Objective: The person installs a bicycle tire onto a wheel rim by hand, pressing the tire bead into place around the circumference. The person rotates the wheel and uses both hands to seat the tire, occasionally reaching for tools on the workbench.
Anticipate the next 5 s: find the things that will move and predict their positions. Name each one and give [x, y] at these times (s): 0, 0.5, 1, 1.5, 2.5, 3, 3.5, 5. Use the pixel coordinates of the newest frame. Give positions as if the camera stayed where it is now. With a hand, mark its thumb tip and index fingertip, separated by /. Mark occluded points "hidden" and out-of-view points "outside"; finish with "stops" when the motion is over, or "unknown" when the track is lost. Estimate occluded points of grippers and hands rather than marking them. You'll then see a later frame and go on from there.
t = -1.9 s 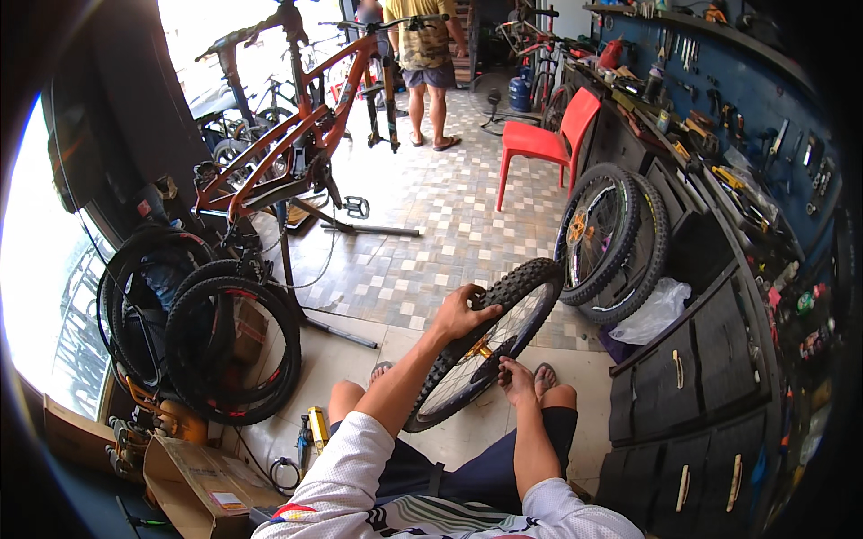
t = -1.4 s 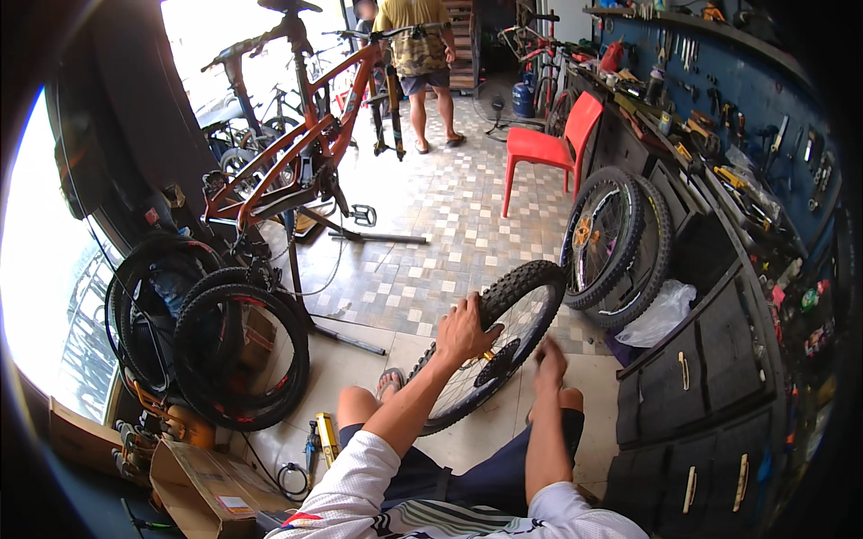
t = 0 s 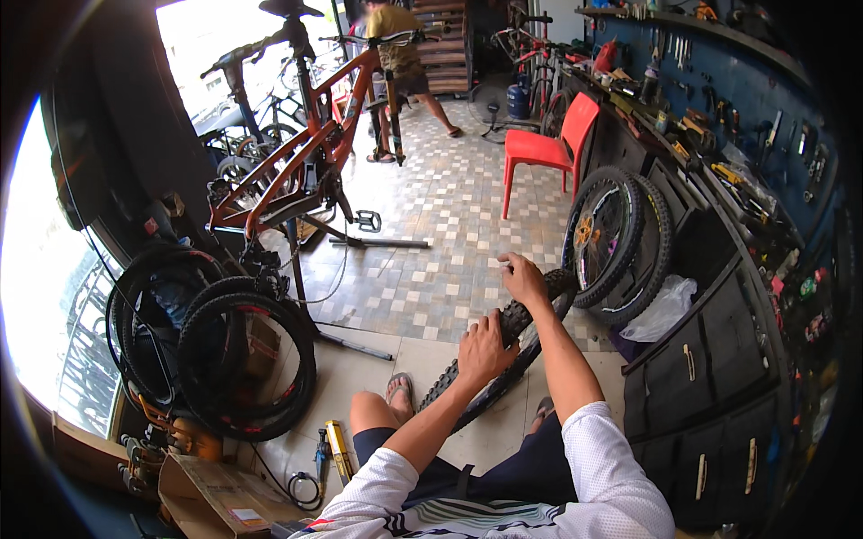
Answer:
bicycle wheel with knobby black tire, gold hub and cassette: [502, 348] [502, 351] [511, 355] [518, 353] [518, 350] [519, 354] [513, 351] [500, 317]
left hand: [515, 343]/[493, 311] [512, 348]/[491, 314] [524, 355]/[503, 319] [543, 352]/[522, 327] [530, 308]/[508, 288] [531, 312]/[510, 291] [522, 311]/[504, 292] [493, 284]/[477, 273]
right hand: [504, 268]/[501, 259] [503, 273]/[500, 263] [513, 278]/[511, 269] [523, 283]/[522, 276] [802, 373]/[806, 361] [793, 376]/[794, 369] [795, 386]/[796, 384] [502, 281]/[512, 260]

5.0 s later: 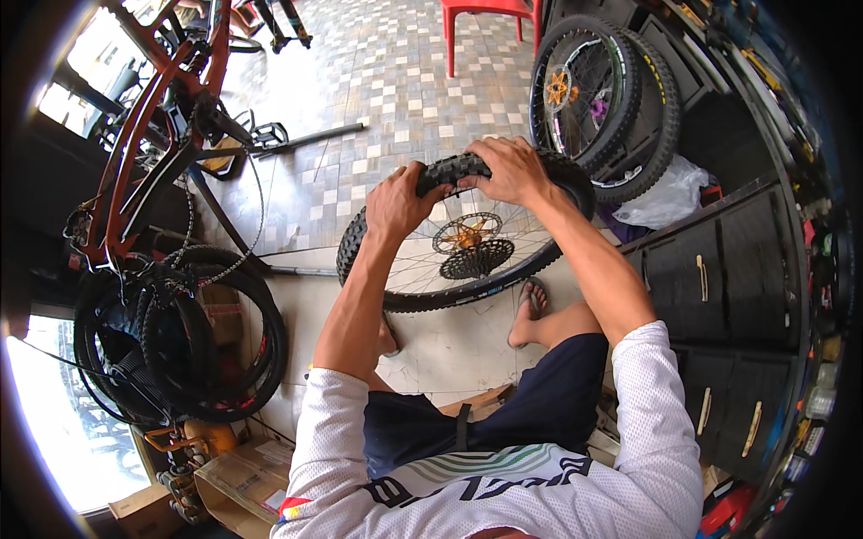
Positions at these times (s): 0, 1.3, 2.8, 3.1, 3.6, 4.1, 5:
bicycle wheel with knobby black tire, gold hub and cassette: [465, 234] [441, 282] [449, 250] [463, 272] [466, 318] [471, 295] [512, 264]
left hand: [448, 190]/[422, 177] [434, 226]/[377, 214] [455, 238]/[435, 225] [419, 293]/[404, 261] [455, 322]/[427, 279] [408, 237]/[394, 255] [526, 211]/[503, 165]
right hand: [460, 184]/[470, 149] [447, 280]/[481, 232] [484, 210]/[503, 215] [523, 236]/[530, 238] [470, 264]/[497, 262] [491, 214]/[501, 217] unknown

